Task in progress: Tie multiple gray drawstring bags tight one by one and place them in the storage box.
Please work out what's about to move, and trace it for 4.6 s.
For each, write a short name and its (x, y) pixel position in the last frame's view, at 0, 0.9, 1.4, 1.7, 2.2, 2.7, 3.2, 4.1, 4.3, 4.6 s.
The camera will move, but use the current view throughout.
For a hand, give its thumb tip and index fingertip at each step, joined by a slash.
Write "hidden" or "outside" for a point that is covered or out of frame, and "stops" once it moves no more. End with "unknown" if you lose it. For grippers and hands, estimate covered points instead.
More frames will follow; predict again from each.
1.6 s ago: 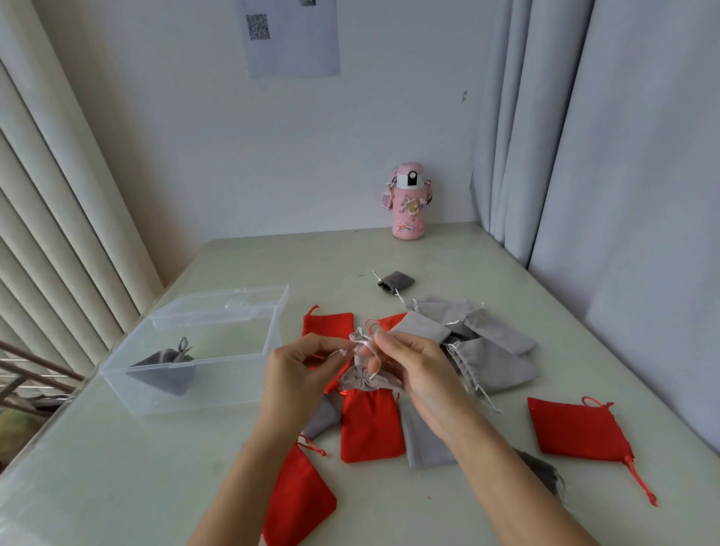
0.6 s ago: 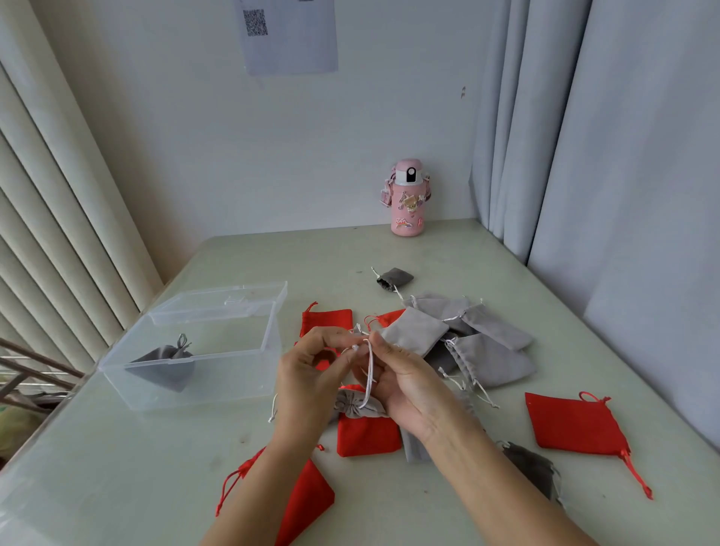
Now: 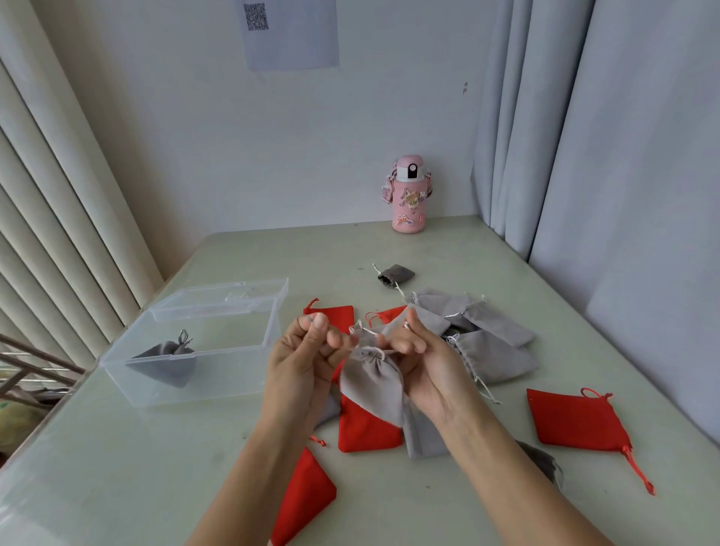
light gray drawstring bag: (372, 384) (362, 354) (366, 373) (369, 375) (361, 342) (353, 375) (357, 390) (357, 413) (365, 411) (354, 412)
left hand: (335, 321)/(331, 327) (335, 347)/(330, 350) (368, 399)/(350, 397) (364, 418)/(354, 410) (364, 370)/(357, 390) (323, 345)/(335, 347) (335, 318)/(344, 339) (358, 354)/(373, 355) (360, 363)/(373, 356) (360, 344)/(359, 367)
right hand: (404, 303)/(417, 339) (371, 345)/(385, 355) (377, 411)/(382, 385) (385, 407)/(392, 382) (377, 349)/(379, 372) (391, 335)/(371, 345) (379, 337)/(360, 347) (353, 360)/(346, 346) (357, 351)/(345, 345) (352, 355)/(366, 346)

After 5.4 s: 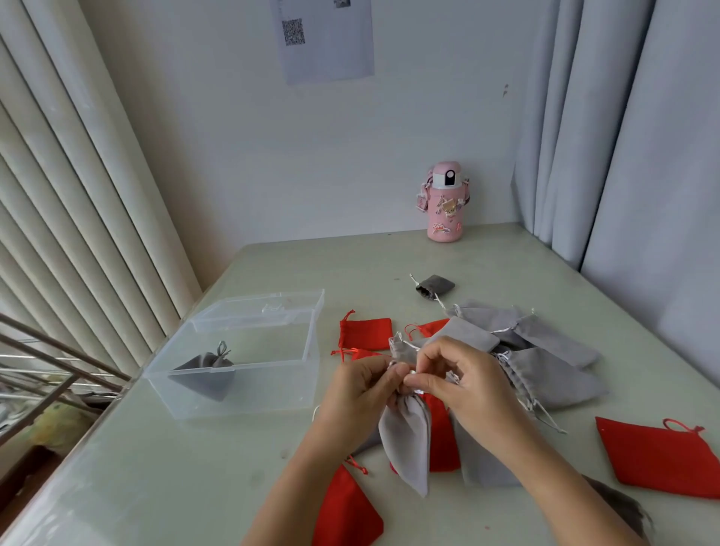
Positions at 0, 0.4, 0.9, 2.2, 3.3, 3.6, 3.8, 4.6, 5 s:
light gray drawstring bag: (406, 439) (396, 428) (400, 425) (401, 447) (405, 411) (407, 409) (405, 411) (417, 370) (414, 347)
left hand: (407, 362)/(409, 384) (398, 359)/(411, 376) (397, 360)/(414, 363) (396, 397)/(407, 394) (398, 353)/(391, 356) (408, 357)/(399, 363) (410, 357)/(400, 361) (408, 359)/(396, 347) (421, 375)/(414, 385)
right hand: (403, 378)/(419, 379) (400, 381)/(409, 364) (405, 372)/(403, 371) (401, 400)/(404, 404) (406, 354)/(388, 350) (422, 359)/(397, 357) (416, 349)/(408, 367) (439, 333)/(443, 353) (453, 330)/(446, 347)

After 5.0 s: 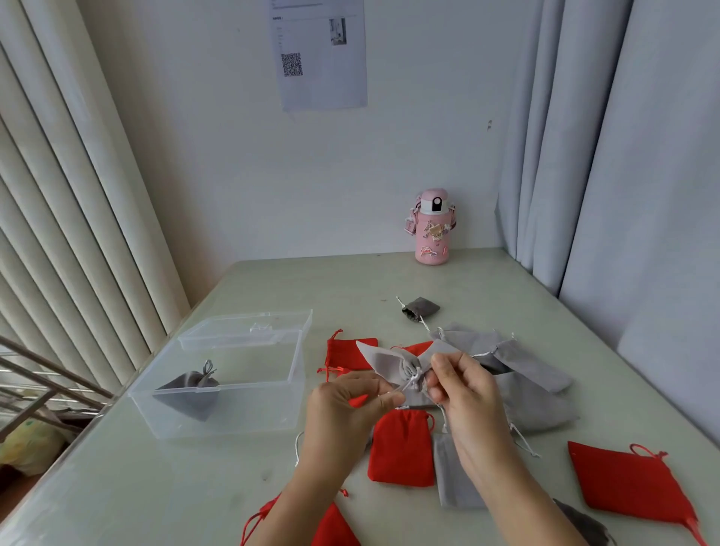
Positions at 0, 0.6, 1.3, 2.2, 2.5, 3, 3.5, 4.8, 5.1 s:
light gray drawstring bag: (396, 370) (405, 406) (222, 346) (204, 392) (203, 403) (191, 392) (193, 396) (182, 394) (182, 394)
light gray drawstring bag: (443, 351) (443, 351) (443, 351) (443, 351) (443, 351) (443, 351) (443, 351) (419, 392) (430, 387)
left hand: (402, 398)/(395, 408) (386, 393)/(392, 343) (206, 324)/(204, 332) (186, 374)/(181, 376) (197, 386)/(191, 386) (169, 360)/(169, 358) (173, 355)/(172, 351) (369, 343)/(381, 347) (361, 353)/(367, 342)
right hand: (434, 354)/(427, 371) (421, 352)/(416, 368) (315, 430)/(309, 376) (292, 441)/(280, 387) (292, 444)/(280, 391) (290, 447)/(275, 389) (371, 376)/(368, 353) (415, 351)/(425, 341) (444, 339)/(436, 328)

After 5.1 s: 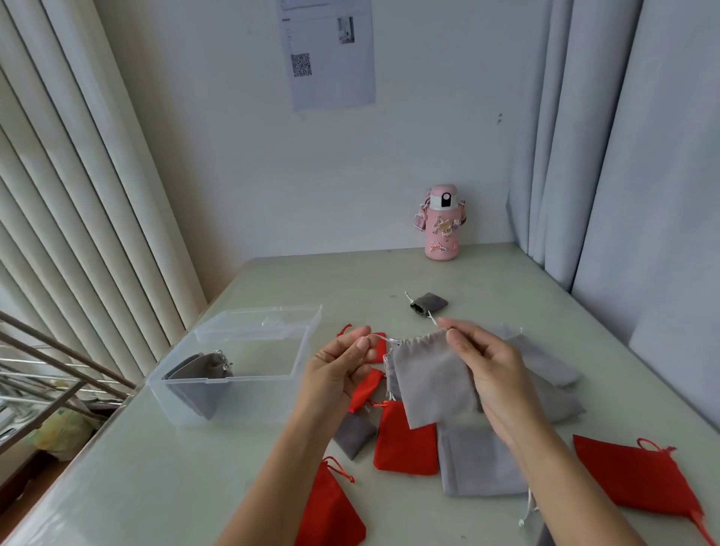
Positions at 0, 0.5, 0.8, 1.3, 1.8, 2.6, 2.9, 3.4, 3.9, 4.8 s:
light gray drawstring bag: (433, 379) (420, 385) (412, 373) (436, 376) (391, 391) (383, 433) (381, 434) (396, 417) (395, 426) (410, 402)
left hand: (366, 346)/(372, 336) (356, 352)/(362, 348) (346, 345)/(350, 355) (338, 344)/(339, 357) (334, 329)/(340, 341) (408, 376)/(414, 384) (411, 373)/(404, 389) (394, 363)/(394, 381) (381, 371)/(394, 366) (366, 336)/(376, 356)
right hand: (447, 333)/(440, 322) (450, 340)/(455, 345) (463, 333)/(460, 328) (517, 328)/(518, 313) (458, 336)/(457, 334) (406, 373)/(400, 356) (406, 366)/(398, 354) (398, 367)/(390, 379) (406, 362)/(385, 378) (443, 342)/(441, 349)

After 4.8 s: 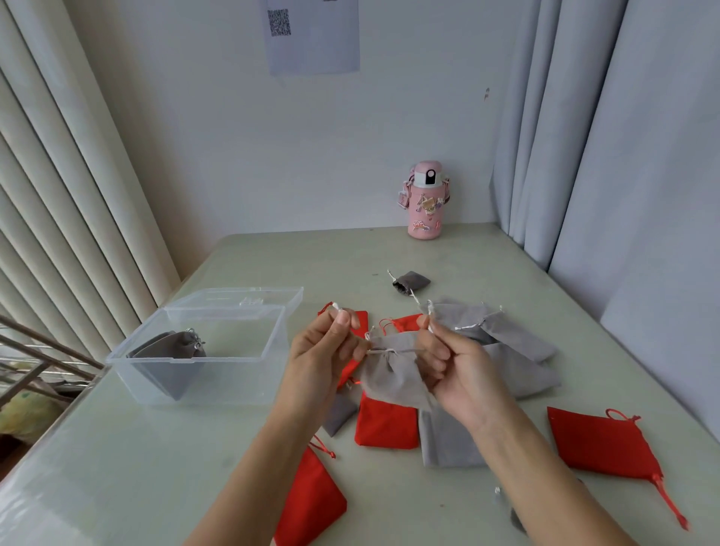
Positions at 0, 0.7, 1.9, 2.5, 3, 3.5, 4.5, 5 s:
light gray drawstring bag: (394, 378) (390, 378) (388, 378) (387, 393) (403, 380) (409, 377) (376, 384) (384, 400)
left hand: (349, 312)/(359, 332) (371, 361)/(358, 378) (356, 325)/(364, 349) (377, 337)/(384, 353) (375, 343)/(372, 334) (375, 356)/(376, 353) (367, 333)/(382, 342) (377, 345)/(391, 338)
right hand: (427, 318)/(424, 326) (393, 375)/(406, 371) (419, 338)/(400, 350) (433, 341)/(411, 339) (435, 339)/(417, 332) (424, 329)/(416, 340) (390, 346)/(385, 338) (381, 344)/(379, 328)

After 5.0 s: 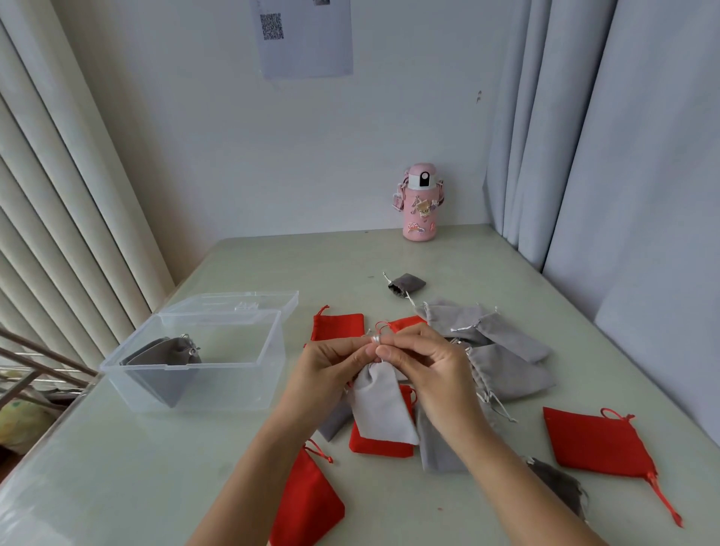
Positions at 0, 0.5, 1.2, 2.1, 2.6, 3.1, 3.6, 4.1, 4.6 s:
light gray drawstring bag: (380, 404) (376, 408) (374, 412) (381, 402) (370, 401) (379, 409) (382, 404) (385, 395) (391, 344)
left hand: (373, 349)/(386, 341) (374, 350)/(385, 353) (379, 347)/(381, 368) (385, 355)/(391, 363) (378, 347)/(380, 373) (375, 378)/(378, 376) (367, 368)/(362, 369) (384, 356)/(376, 356) (385, 349)/(377, 352)
right hand: (377, 348)/(374, 332) (376, 348)/(380, 340) (374, 360)/(382, 349) (378, 377)/(378, 360) (369, 373)/(370, 372) (374, 376)/(374, 381) (377, 360)/(384, 380) (384, 357)/(376, 352) (406, 337)/(400, 338)

